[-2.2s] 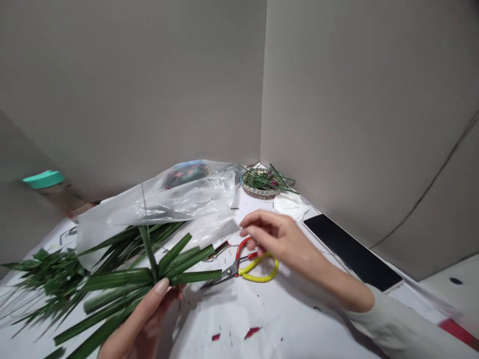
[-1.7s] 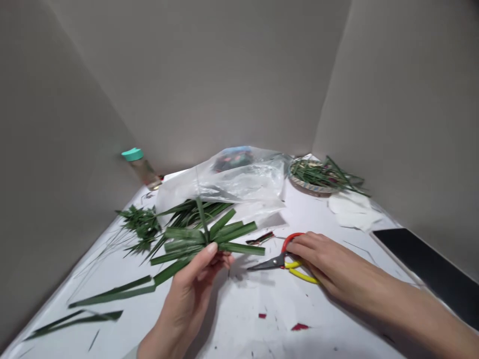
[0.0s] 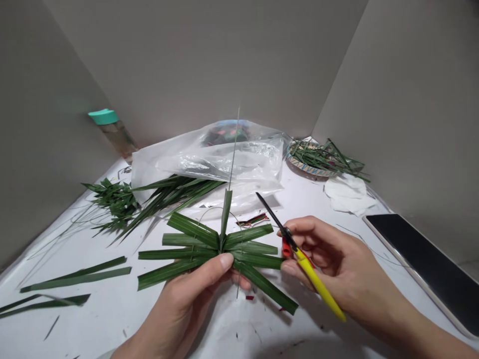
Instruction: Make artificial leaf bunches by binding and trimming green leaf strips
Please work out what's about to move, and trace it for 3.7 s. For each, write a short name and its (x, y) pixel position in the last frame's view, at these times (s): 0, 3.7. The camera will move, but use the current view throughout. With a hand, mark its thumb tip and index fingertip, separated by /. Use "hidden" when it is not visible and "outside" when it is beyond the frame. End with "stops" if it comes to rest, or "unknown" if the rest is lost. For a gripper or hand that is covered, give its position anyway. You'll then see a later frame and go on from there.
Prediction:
bound green leaf bunch: (222, 253) (202, 232)
red and yellow scissors: (295, 249) (279, 275)
left hand: (231, 251)/(246, 280) (213, 238)/(220, 238)
right hand: (276, 269)/(277, 237) (277, 293)/(272, 295)

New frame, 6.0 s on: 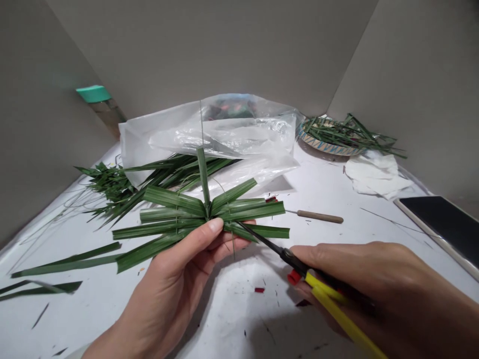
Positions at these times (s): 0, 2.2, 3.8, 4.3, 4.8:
bound green leaf bunch: (207, 219) (192, 217) (201, 221) (205, 223) (202, 215)
red and yellow scissors: (305, 272) hidden (307, 272) (310, 274) (359, 214)
left hand: (225, 220)/(227, 224) (217, 220)/(222, 213) (224, 224)/(242, 222) (223, 226)/(232, 219) (217, 224)/(222, 221)

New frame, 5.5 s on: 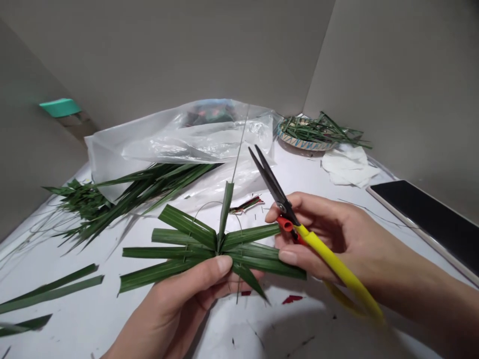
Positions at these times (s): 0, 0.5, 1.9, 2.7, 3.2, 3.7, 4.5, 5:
bound green leaf bunch: (218, 254) (219, 256) (212, 249) (201, 262) (198, 254) (144, 233) (158, 238) (160, 241)
red and yellow scissors: (293, 223) (294, 222) (302, 228) (296, 245) (288, 248) (283, 262) (276, 284) (275, 281)
left hand: (236, 247)/(250, 237) (237, 260)/(253, 255) (226, 249)/(248, 258) unknown
right hand: (269, 255)/(276, 233) (268, 249)/(268, 217) (268, 250)/(274, 232) (270, 259)/(269, 238) (269, 262)/(264, 229) unknown

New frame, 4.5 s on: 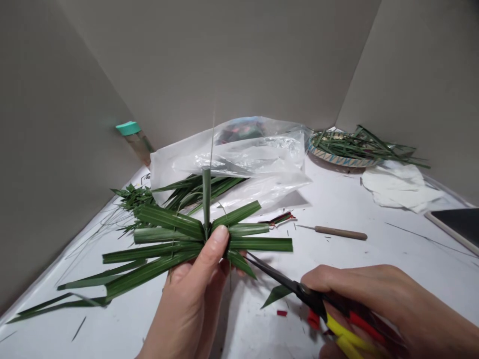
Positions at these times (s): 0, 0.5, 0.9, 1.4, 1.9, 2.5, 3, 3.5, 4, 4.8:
bound green leaf bunch: (207, 241) (210, 244) (212, 246) (215, 248) (217, 250) (218, 251) (222, 252) (224, 251) (222, 250) (224, 246)
left hand: (236, 230)/(230, 209) (239, 230)/(247, 224) unknown
right hand: (309, 343)/(306, 329) (309, 342)/(302, 322) (316, 347)/(310, 326) (314, 350)/(313, 336) (305, 337)/(321, 347) (309, 348)/(326, 349) outside/(325, 348) (326, 344)/(340, 356) unknown

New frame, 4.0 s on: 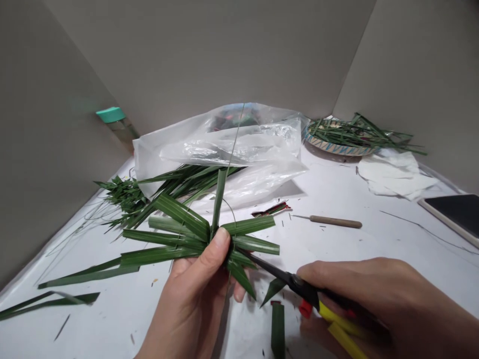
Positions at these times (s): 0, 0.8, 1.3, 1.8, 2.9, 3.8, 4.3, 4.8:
bound green leaf bunch: (210, 243) (212, 238) (211, 237) (215, 237) (197, 230) (228, 248) (240, 262) (232, 276)
red and yellow scissors: (314, 301) (314, 298) (317, 300) (317, 298) (317, 292) (394, 210) (415, 201) (414, 169)
left hand: (240, 227)/(243, 242) (244, 230)/(243, 255) (237, 226)/(245, 258) (240, 229)/(249, 251) (232, 222)/(234, 242) (245, 246)/(248, 309) (259, 253)/(244, 301) (255, 277)/(265, 265)

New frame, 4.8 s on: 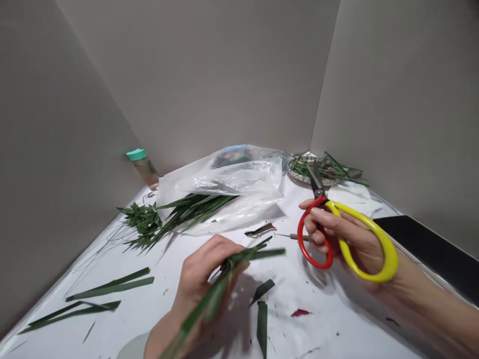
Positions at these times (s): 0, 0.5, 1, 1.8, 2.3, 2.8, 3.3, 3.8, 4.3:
bound green leaf bunch: (228, 267) (250, 315) (255, 314) (260, 239) (255, 232) (247, 232) (238, 247) (244, 250) (243, 250)
red and yellow scissors: (324, 201) (294, 248) (292, 246) (319, 206) (320, 212) (306, 223) (285, 246) (293, 236) (290, 241)
left hand: (242, 267)/(249, 262) (241, 290)/(260, 274) (244, 301)/(265, 280) (245, 249)/(237, 225) (271, 267)/(283, 265) (241, 247)/(263, 256) (258, 254)/(252, 288) (260, 256)/(258, 269) (258, 256)/(256, 280)
right hand: (311, 208)/(305, 211) (285, 295)/(275, 266) (281, 295)/(275, 262) (302, 224)/(297, 216) (291, 227)/(298, 222) (276, 242)/(285, 234) (261, 275)/(267, 250) (267, 264)/(279, 246) (268, 267)/(276, 252)

